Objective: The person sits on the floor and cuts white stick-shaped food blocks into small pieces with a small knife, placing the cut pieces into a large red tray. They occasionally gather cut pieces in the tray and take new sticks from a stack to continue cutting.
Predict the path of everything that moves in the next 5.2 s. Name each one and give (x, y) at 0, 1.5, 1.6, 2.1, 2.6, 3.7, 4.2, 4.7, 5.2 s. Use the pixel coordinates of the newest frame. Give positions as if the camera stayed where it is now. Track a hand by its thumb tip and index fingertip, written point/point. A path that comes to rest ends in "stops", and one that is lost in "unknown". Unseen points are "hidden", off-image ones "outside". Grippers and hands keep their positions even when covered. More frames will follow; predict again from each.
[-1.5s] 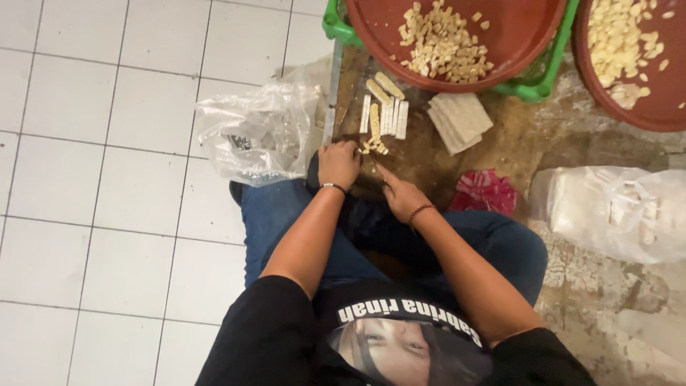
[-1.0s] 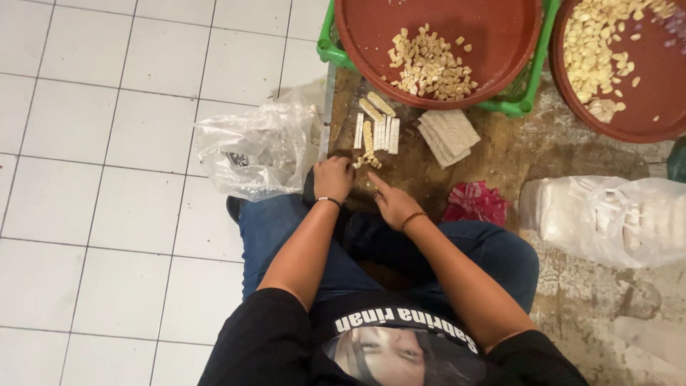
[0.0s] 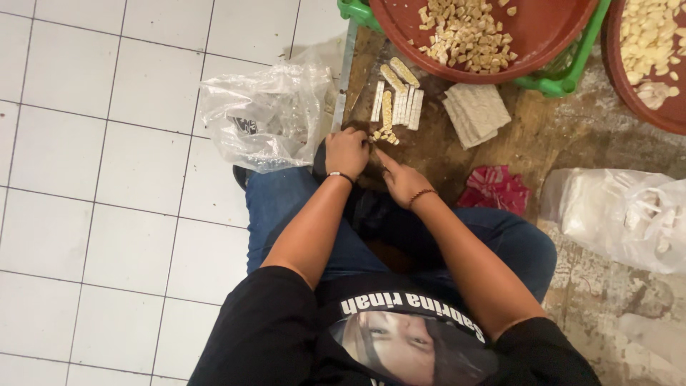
small knife with yellow and black handle: (379, 159) (414, 155) (411, 156) (408, 152) (409, 151) (420, 146) stops
handful of cut tempeh pieces: (385, 136) (368, 136) (367, 137) (361, 139) (356, 142) (360, 139) (362, 142) (404, 46) hidden
left hand: (366, 143)/(364, 141) (379, 137)/(356, 121) (372, 133)/(355, 121) (367, 132)/(363, 124) (351, 108)/(347, 118) (352, 147)/(353, 128) (361, 144)/(359, 139) (404, 46)/(398, 46) (370, 132)/(374, 127)
right hand: (385, 174)/(377, 147) (409, 163)/(411, 133) (405, 163)/(408, 134) (400, 161)/(405, 130) (400, 160)/(405, 129) (411, 154)/(420, 121) stops

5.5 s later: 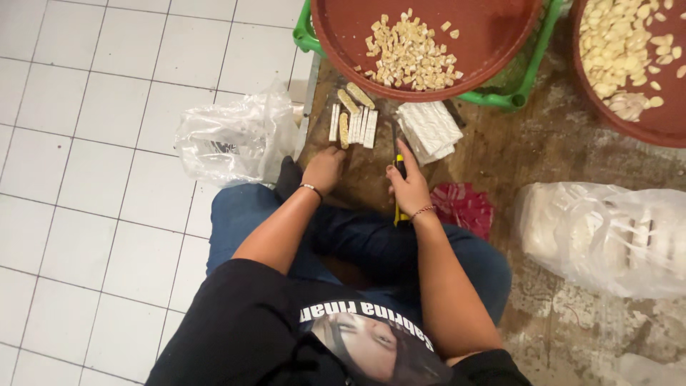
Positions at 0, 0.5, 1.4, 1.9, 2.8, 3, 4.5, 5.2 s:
small knife with yellow and black handle: (400, 163) (395, 165) (394, 166) (393, 165) (401, 164) (402, 168) (367, 178) (379, 179)
white tempeh stick: (333, 122) (333, 122) (333, 122) (330, 127) (333, 159) (336, 160) (349, 162) (347, 163)
left hand: (343, 160)/(345, 157) (377, 73)/(378, 67) (319, 123)/(316, 113) (338, 126)/(330, 123) (328, 156)/(333, 151) (338, 167)/(337, 154) (357, 167)/(356, 162) (358, 168)/(353, 158)
right hand: (390, 170)/(399, 142) (385, 170)/(395, 143) (383, 172)/(392, 144) (381, 171)/(390, 143) (388, 170)/(399, 140) (394, 178)/(400, 147) (372, 194)/(365, 167) (382, 199)/(379, 171)

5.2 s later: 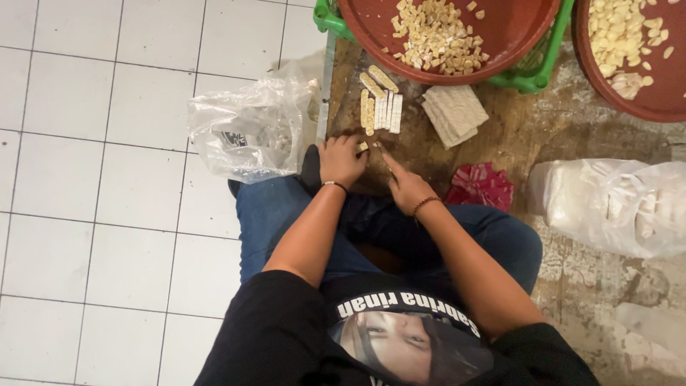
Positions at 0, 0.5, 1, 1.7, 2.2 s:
right hand: (392, 182)/(386, 154) (379, 180)/(370, 151) (381, 182)/(372, 155) (383, 178)/(376, 148) (376, 177)/(367, 148)

